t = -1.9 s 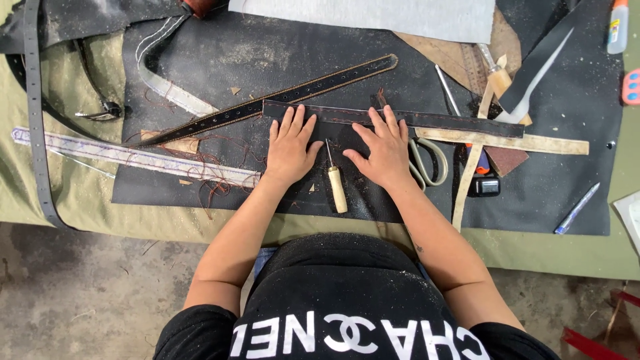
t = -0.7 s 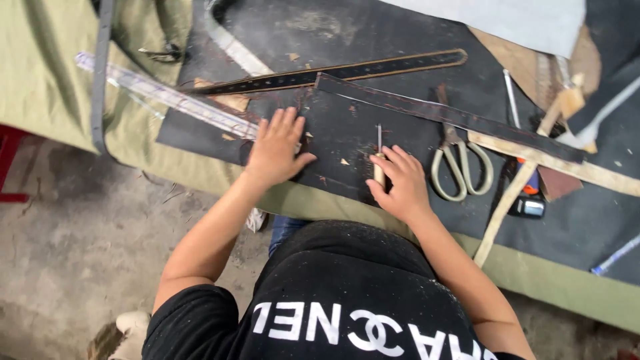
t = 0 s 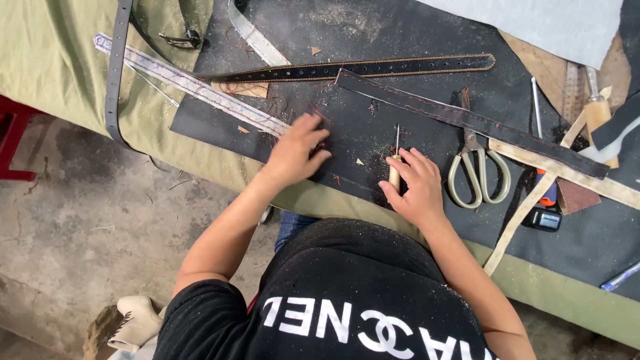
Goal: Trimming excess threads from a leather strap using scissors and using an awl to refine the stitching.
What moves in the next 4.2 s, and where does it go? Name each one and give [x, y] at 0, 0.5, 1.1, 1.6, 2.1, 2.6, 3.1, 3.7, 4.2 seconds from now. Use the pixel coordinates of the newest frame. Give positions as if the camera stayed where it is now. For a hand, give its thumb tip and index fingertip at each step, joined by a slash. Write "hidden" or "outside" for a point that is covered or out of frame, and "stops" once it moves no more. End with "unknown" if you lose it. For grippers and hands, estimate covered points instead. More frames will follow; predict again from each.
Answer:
black belt with tan edging: [315, 72] [315, 72] [331, 13] [316, 1] stops
tangle of red-brown thread scraps: [318, 115] [324, 126] [321, 130] [321, 130] [328, 123] stops
left hand: [328, 155]/[327, 133] [331, 158]/[317, 131] outside/[221, 2] [261, 52]/[243, 39] [336, 140]/[331, 113] [274, 64]/[258, 54] [265, 58]/[260, 61] [285, 82]/[261, 65] [306, 101]/[295, 78]

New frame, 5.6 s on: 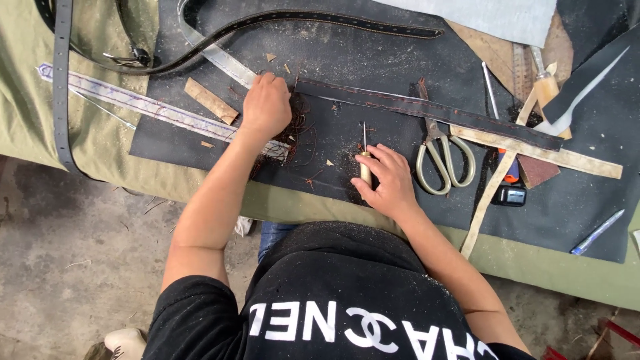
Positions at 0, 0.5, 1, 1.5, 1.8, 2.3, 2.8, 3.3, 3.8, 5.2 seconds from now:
white strap with purple markings: [165, 112] [165, 112] [165, 112] [165, 112] [165, 112] [165, 112] [167, 113] [139, 106] [180, 116] [169, 107]
black strap with red stitching: [428, 110] [428, 110] [427, 84] stops
tangle of red-brown thread scraps: [297, 125] [284, 126] [283, 128] [274, 140] [287, 156] [292, 156] [304, 163] [294, 175] [297, 167] [297, 167]
left hand: [287, 94]/[281, 94] [236, 135]/[228, 121] [324, 165]/[312, 132] [276, 176]/[254, 150] [284, 173]/[286, 164] [244, 148]/[246, 123] [249, 143]/[247, 128] [200, 94]/[191, 78] [243, 133]/[240, 128] [107, 31]/[121, 47]
right hand: [351, 180]/[357, 158] [354, 175]/[362, 151] [353, 113]/[372, 86] [272, 147]/[277, 119] [298, 172]/[296, 154] [281, 165]/[273, 150] [315, 156]/[310, 141] [295, 193]/[291, 167] [269, 150]/[267, 111] [433, 111]/[431, 109]

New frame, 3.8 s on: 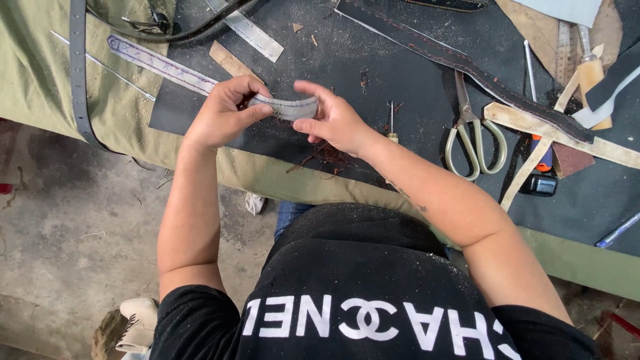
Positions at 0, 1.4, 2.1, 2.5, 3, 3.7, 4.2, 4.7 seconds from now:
wooden-handled awl: [393, 139] [393, 139] [393, 145] [439, 145] [446, 133] [460, 145] [452, 154] [432, 153]
white strap with purple markings: [205, 86] [191, 78] [219, 78] stops
tangle of red-brown thread scraps: [328, 155] [328, 155] [328, 155] [388, 141] [365, 143] [372, 140] [272, 165] [148, 194]
left hand: [271, 106]/[267, 101] outside/[145, 7] [321, 140]/[293, 102] [388, 165]/[380, 117] [362, 173]/[336, 115] [393, 142]/[385, 130] [343, 115]/[329, 122] [110, 162]/[123, 188]
right hand: [296, 126]/[294, 85] [474, 90]/[472, 87] [389, 158]/[389, 131] [424, 154]/[429, 133] [434, 143]/[438, 125] [453, 150]/[458, 137] [453, 154]/[459, 141] [447, 151]/[448, 138]

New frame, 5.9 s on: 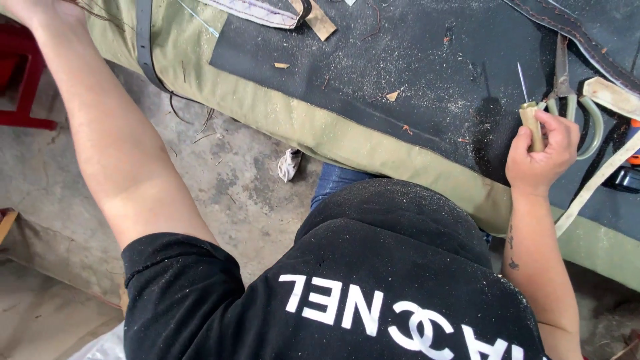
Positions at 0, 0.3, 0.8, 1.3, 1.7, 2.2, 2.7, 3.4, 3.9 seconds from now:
tangle of red-brown thread scraps: [85, 8] outside stops
left hand: outside [103, 74]/[104, 87] [162, 241]/[163, 256] unknown
right hand: [530, 131]/[537, 115] [528, 125]/[534, 110] [525, 119]/[534, 108] [529, 122]/[535, 111] stops

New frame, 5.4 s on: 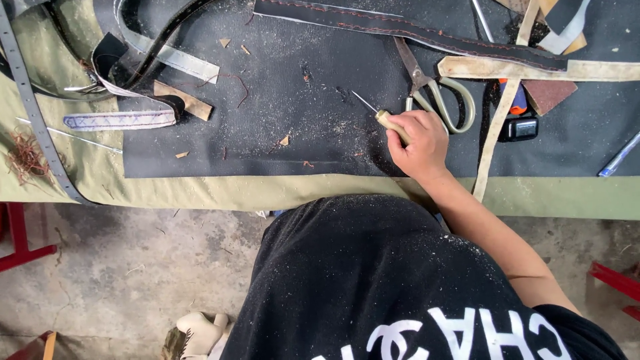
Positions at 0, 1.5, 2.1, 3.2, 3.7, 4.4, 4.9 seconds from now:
wooden-handled awl: [389, 123] [388, 121] [386, 120] [370, 150] stops
spool of red-orange thread: hidden outside outside [284, 93] [322, 119] [310, 101] [296, 129]
left hand: [224, 313]/[222, 332] [269, 104]/[252, 82] outside [309, 104]/[292, 71] [329, 139]/[331, 97] [327, 122]/[315, 83] [314, 128]/[320, 97]
right hand: [392, 126]/[390, 120] [390, 126]/[392, 118] [392, 125]/[390, 120] [389, 113]/[395, 96] [339, 128]/[341, 103] [416, 72]/[405, 78] [335, 140]/[335, 137]

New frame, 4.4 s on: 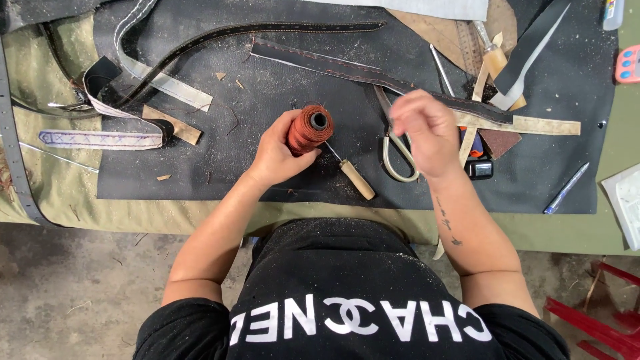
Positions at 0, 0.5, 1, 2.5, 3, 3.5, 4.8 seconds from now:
spool of red-orange thread: [309, 131] [296, 154] [286, 154] [210, 142] [225, 130] stops
left hand: [318, 152]/[310, 117] [308, 156]/[314, 129] [273, 127]/[305, 124] [196, 133]/[225, 112] [210, 119]/[232, 114] [211, 114]/[231, 109] [213, 124]/[232, 116]
right hand: [400, 114]/[390, 118] [325, 168]/[325, 166] [442, 125]/[429, 129] unknown

